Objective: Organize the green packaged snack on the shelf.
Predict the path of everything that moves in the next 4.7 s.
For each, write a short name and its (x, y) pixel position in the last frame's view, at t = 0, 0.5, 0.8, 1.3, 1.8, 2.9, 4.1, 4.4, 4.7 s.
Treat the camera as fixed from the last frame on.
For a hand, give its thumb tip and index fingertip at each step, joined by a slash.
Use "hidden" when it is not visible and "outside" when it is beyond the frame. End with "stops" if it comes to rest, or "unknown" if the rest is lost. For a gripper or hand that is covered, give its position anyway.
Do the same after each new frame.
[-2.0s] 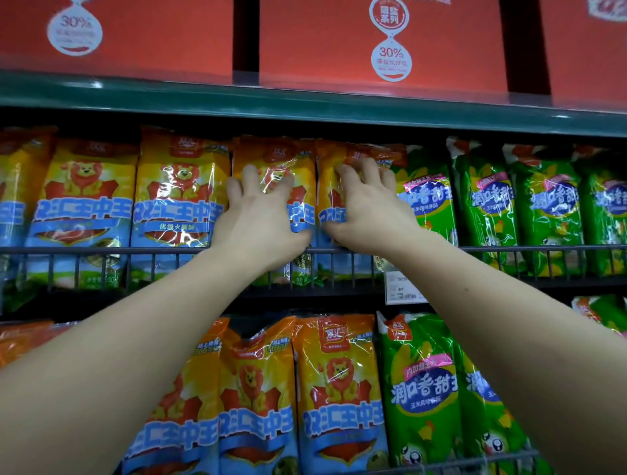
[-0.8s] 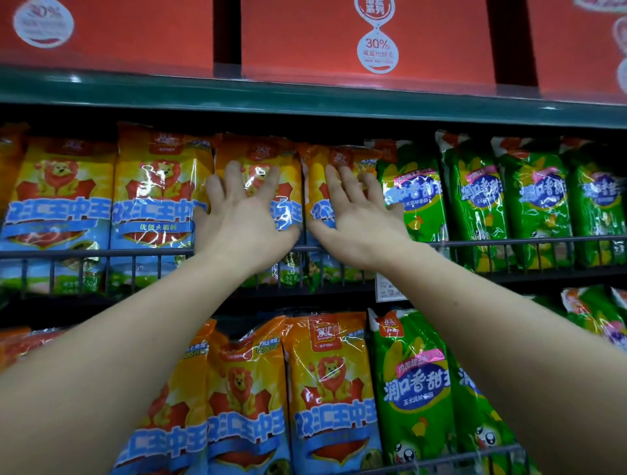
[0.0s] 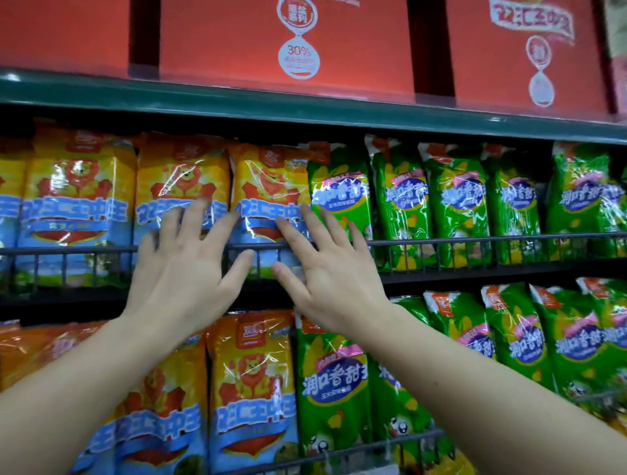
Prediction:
green corn sausage pack: (341, 204) (341, 204) (341, 204) (341, 204) (336, 203) (336, 202) (335, 202) (331, 202) (326, 204)
left hand: (250, 250)/(231, 212) (284, 267)/(260, 233) (306, 259)/(285, 229) (384, 219)/(368, 226) (395, 227)/(376, 239) (396, 225)/(374, 232) (386, 228)/(375, 241) (395, 232)/(365, 188) (382, 224)/(365, 181)
right hand: (275, 261)/(281, 215) (297, 286)/(296, 241) (373, 251)/(380, 228) (464, 216)/(462, 206) (464, 220)/(456, 205) (455, 218)/(443, 197) (429, 222)/(423, 216) (430, 222)/(424, 214) (446, 224)/(435, 214)

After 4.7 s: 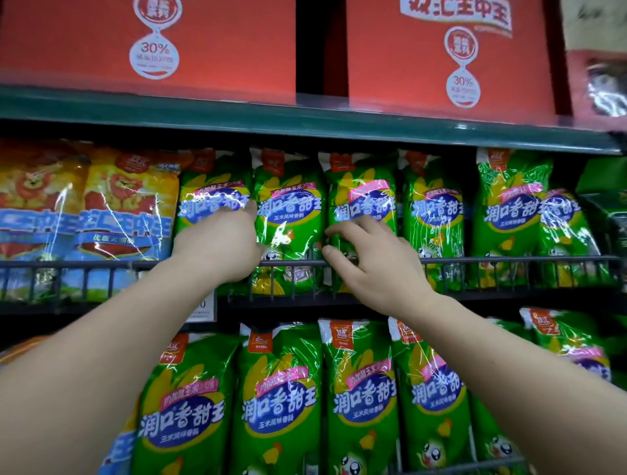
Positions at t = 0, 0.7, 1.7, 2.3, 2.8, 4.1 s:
left hand: (263, 240)/(252, 191) (344, 232)/(335, 205) (410, 224)/(389, 174) (412, 225)/(391, 174) (419, 232)/(391, 175) (458, 391)/(437, 344)
right hand: (324, 243)/(327, 230) (446, 260)/(447, 238) (464, 230)/(470, 177) (459, 216)/(468, 175) (462, 231)/(473, 177) (537, 363)/(528, 326)

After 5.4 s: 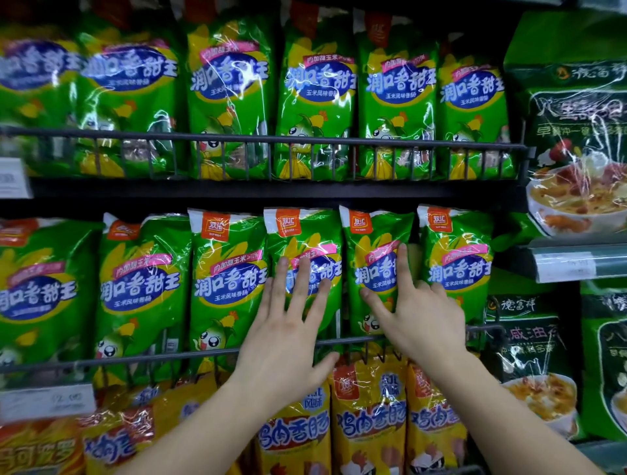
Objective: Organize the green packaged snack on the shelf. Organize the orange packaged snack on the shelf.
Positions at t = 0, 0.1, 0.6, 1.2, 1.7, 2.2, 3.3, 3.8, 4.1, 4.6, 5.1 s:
left hand: (339, 351)/(323, 277) (343, 347)/(326, 273) (330, 354)/(322, 282) (232, 304)/(227, 243) (179, 298)/(169, 237) (171, 294)/(155, 237) (84, 344)/(65, 279) outside outside outside outside
right hand: (364, 287)/(406, 236) (364, 288)/(404, 236) (366, 313)/(407, 270) (273, 323)/(283, 268) (194, 296)/(215, 237) (179, 295)/(191, 239) (134, 329)/(144, 268) outside/(16, 308) outside outside outside

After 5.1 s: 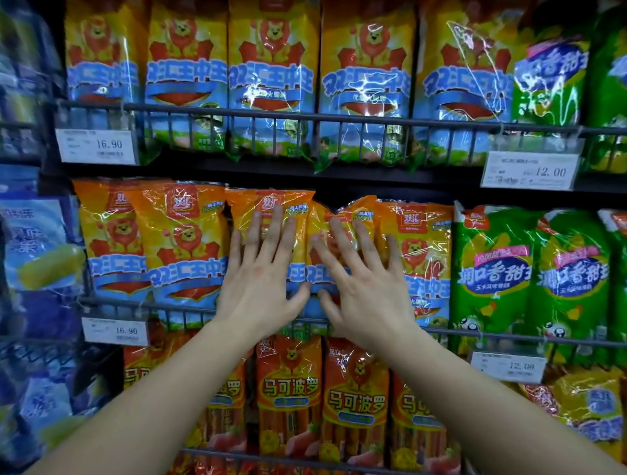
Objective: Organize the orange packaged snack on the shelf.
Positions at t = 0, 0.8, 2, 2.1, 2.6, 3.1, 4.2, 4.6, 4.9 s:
orange and blue lion sausage pack: (183, 253) (183, 253) (183, 253) (183, 253) (182, 253) (195, 253) (207, 257) stops
orange and blue lion sausage pack: (113, 247) (113, 247) (113, 247) (113, 247) (121, 247) (123, 246) (129, 244) (135, 244) (136, 244)
left hand: (310, 278)/(288, 214) (309, 283)/(296, 214) (109, 261)/(61, 222) (97, 255)/(49, 212) (122, 241)/(124, 223) (116, 232)/(123, 220) (117, 231)/(120, 222) (119, 226)/(123, 223) (115, 234)/(90, 198)
right hand: (321, 286)/(321, 234) (319, 278)/(326, 221) (193, 270)/(222, 214) (171, 252)/(211, 186) (150, 264)/(190, 181) (155, 245)/(206, 197) (172, 237)/(216, 192) (161, 237)/(195, 185) (164, 234)/(206, 181)

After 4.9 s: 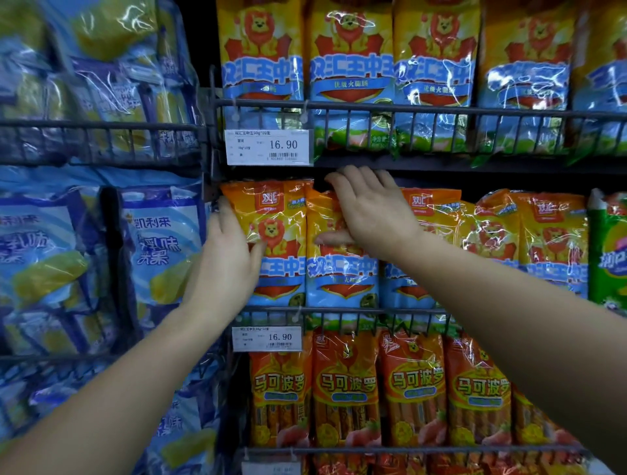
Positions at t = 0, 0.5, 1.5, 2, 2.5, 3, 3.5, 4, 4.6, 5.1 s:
left hand: (264, 239)/(232, 202) (305, 264)/(292, 204) (311, 305)/(306, 246) (354, 406)/(349, 356) (370, 431)/(347, 382) (381, 423)/(350, 378) (380, 433)/(355, 380) (386, 433)/(357, 383) (396, 463)/(369, 410) (461, 470)/(434, 417)
right hand: (314, 236)/(340, 180) (318, 273)/(321, 218) (341, 293)/(336, 246) (395, 389)/(399, 356) (392, 407)/(401, 386) (372, 348)/(370, 353) (383, 346)/(387, 359) (381, 354)/(387, 354) (478, 394)/(481, 397) (599, 433)/(599, 433)

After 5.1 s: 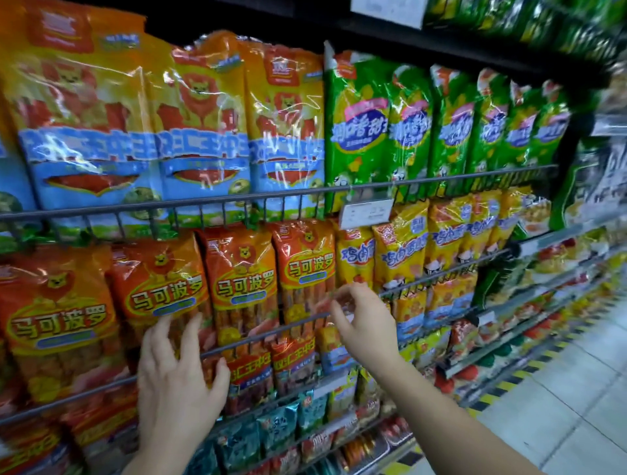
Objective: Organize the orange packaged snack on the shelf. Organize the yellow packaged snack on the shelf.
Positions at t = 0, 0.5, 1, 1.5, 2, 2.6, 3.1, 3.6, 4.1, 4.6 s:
yellow chicken sausage pack: (402, 250) (402, 250) (404, 244) (409, 241) (410, 236) (410, 243) (401, 242) stops
left hand: (219, 368)/(192, 328) (385, 297)/(366, 264) (416, 279)/(381, 254) (423, 264)/(390, 240) (422, 261)/(396, 227) (421, 275)/(398, 239) (412, 273)/(419, 223) (422, 269)/(418, 225) (443, 292)/(436, 264) (421, 355)/(407, 326)
right hand: (332, 299)/(334, 298) (411, 263)/(422, 238) (413, 255)/(431, 219) (425, 238)/(436, 210) (424, 232)/(434, 203) (428, 244)/(442, 214) (424, 268)/(423, 234) (429, 268)/(429, 232) (445, 289)/(441, 265) (445, 329)/(438, 310)

